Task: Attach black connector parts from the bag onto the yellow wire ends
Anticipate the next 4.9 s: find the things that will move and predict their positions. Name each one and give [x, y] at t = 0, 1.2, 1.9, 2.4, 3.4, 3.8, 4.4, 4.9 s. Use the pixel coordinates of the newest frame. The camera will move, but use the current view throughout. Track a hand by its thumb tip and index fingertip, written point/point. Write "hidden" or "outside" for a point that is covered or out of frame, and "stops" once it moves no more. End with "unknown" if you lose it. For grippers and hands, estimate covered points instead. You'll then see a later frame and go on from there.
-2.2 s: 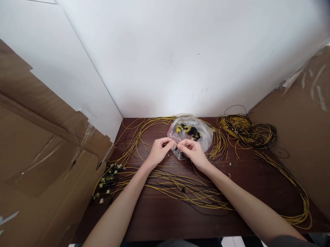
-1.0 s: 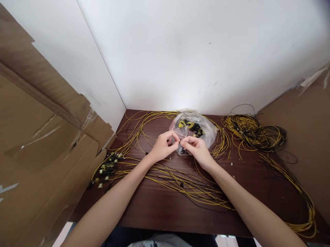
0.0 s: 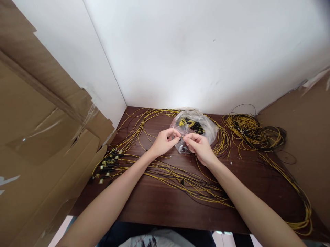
left hand: [179, 139]/[180, 138] [179, 141]/[179, 141] [178, 143]/[177, 145] [178, 143]/[177, 146] [177, 140]/[177, 139] [180, 140]/[182, 139] [180, 138]/[181, 136] [181, 138]/[184, 138]

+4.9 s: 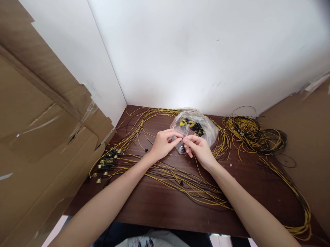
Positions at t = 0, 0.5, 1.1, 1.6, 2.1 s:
left hand: [181, 139]/[184, 138] [181, 138]/[182, 137] [181, 138]/[184, 137] [177, 137]/[179, 123] [182, 143]/[193, 128]

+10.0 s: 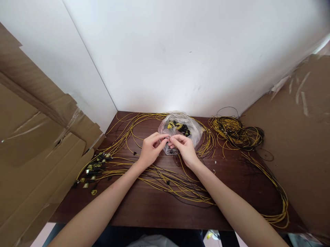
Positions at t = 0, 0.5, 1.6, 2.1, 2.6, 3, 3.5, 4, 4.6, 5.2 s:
thin yellow wire: [183, 167] [183, 167] [187, 170] stops
left hand: [167, 140]/[170, 137] [167, 141]/[171, 137] [162, 142]/[165, 142] [164, 142]/[166, 143] [165, 141]/[166, 142] [164, 142]/[165, 143] stops
right hand: [170, 139]/[169, 140] [169, 139]/[169, 140] [166, 144]/[166, 146] stops

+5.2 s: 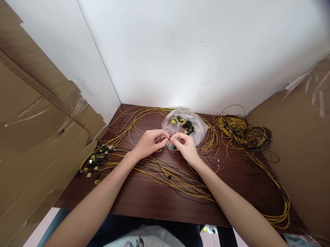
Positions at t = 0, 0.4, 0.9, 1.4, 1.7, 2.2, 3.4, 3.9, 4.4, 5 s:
left hand: [167, 140]/[169, 140] [166, 141]/[168, 141] [167, 140]/[167, 141] [168, 138]/[167, 139] [168, 139]/[168, 141] [167, 143]/[167, 145] [168, 141]/[167, 141] [170, 138]/[165, 136] [167, 136]/[168, 133] [169, 136]/[171, 130]

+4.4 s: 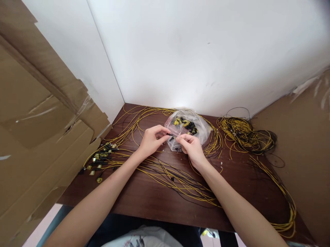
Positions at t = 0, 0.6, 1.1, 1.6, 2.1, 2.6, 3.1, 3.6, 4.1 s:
left hand: [170, 137]/[171, 134] [172, 137]/[174, 131] [174, 138]/[172, 136] [174, 140]/[174, 137] stops

